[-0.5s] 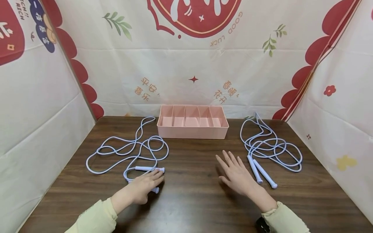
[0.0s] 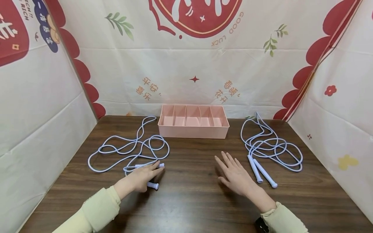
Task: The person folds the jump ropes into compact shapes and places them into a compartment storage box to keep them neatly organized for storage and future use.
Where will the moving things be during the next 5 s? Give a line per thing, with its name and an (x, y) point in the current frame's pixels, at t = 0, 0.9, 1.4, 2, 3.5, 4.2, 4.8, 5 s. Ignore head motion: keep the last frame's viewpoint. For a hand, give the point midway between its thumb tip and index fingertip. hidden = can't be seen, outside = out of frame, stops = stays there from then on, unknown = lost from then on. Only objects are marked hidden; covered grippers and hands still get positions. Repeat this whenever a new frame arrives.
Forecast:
light blue jump rope: (136, 156) (137, 155) (138, 156) (153, 156) (140, 147) (158, 172) (169, 178) (170, 177)
left hand: (160, 176) (163, 177) (167, 177) (169, 156) (134, 138) (154, 170) (168, 193) (172, 193)
right hand: (223, 167) (218, 172) (215, 173) (208, 172) (182, 166) (196, 157) (200, 148) (199, 146)

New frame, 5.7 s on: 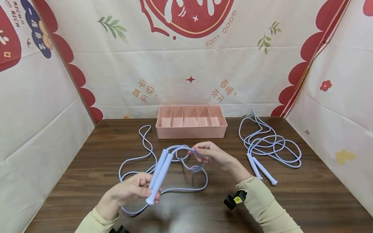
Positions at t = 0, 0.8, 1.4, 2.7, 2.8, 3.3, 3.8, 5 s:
light blue jump rope: (161, 170) (153, 146) (156, 164) (167, 164) (164, 159) (151, 124) (128, 110) (151, 158)
left hand: (161, 192) (162, 154) (152, 172) (162, 165) (160, 162) (150, 134) (134, 119) (145, 164)
right hand: (198, 152) (180, 153) (168, 169) (168, 162) (171, 162) (171, 143) (174, 139) (179, 153)

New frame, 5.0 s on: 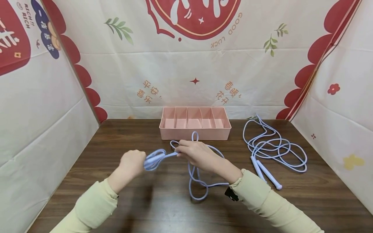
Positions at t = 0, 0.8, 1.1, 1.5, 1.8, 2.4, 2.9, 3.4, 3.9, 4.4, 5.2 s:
light blue jump rope: (155, 159) (176, 191) (169, 193) (177, 175) (164, 151) (148, 140) (137, 136) (126, 134) (121, 132) (114, 132) (122, 138)
left hand: (148, 165) (167, 191) (158, 195) (171, 181) (165, 160) (153, 146) (146, 142) (136, 139) (130, 139) (122, 139) (123, 150)
right hand: (183, 155) (184, 153) (185, 152) (180, 151) (176, 156) (175, 159) (177, 161) (181, 168) (181, 174) (195, 174) (212, 181)

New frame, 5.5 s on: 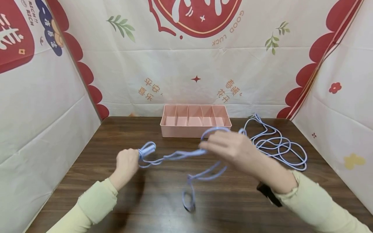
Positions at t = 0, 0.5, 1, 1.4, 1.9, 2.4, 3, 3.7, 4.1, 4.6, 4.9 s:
light blue jump rope: (146, 153) (181, 204) (196, 204) (157, 145) (127, 130) (139, 139) (163, 157) (135, 130) (136, 128) (135, 132) (134, 133)
left hand: (140, 161) (165, 200) (192, 202) (161, 156) (138, 138) (143, 152) (157, 171) (145, 139) (148, 136) (146, 140) (146, 142)
right hand: (210, 148) (216, 103) (204, 128) (201, 152) (202, 159) (198, 167) (192, 154) (196, 174) (194, 179) (191, 161) (193, 169)

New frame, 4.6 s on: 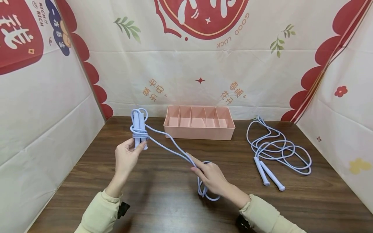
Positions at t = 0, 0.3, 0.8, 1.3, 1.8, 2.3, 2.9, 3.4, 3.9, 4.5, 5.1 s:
light blue jump rope: (139, 132) (139, 133) (157, 141) (187, 187) (197, 185) (166, 142) (148, 134) (139, 133) (169, 183) (186, 197) (179, 155)
left hand: (150, 141) (150, 142) (157, 156) (174, 190) (193, 188) (170, 155) (153, 146) (145, 147) (160, 184) (174, 201) (177, 167)
right hand: (195, 162) (197, 170) (194, 175) (194, 152) (191, 151) (186, 159) (190, 174) (189, 182) (192, 155) (194, 139) (192, 153)

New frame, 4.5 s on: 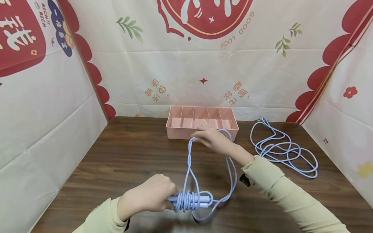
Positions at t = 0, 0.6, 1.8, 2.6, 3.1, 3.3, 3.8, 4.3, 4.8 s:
light blue jump rope: (188, 201) (181, 158) (176, 168) (189, 185) (173, 154) (168, 151) (162, 145) (155, 147) (146, 138)
left hand: (175, 205) (178, 170) (172, 178) (186, 194) (179, 169) (175, 166) (171, 160) (159, 161) (145, 153)
right hand: (197, 140) (195, 155) (191, 172) (189, 174) (187, 165) (187, 164) (190, 177) (201, 174) (204, 172)

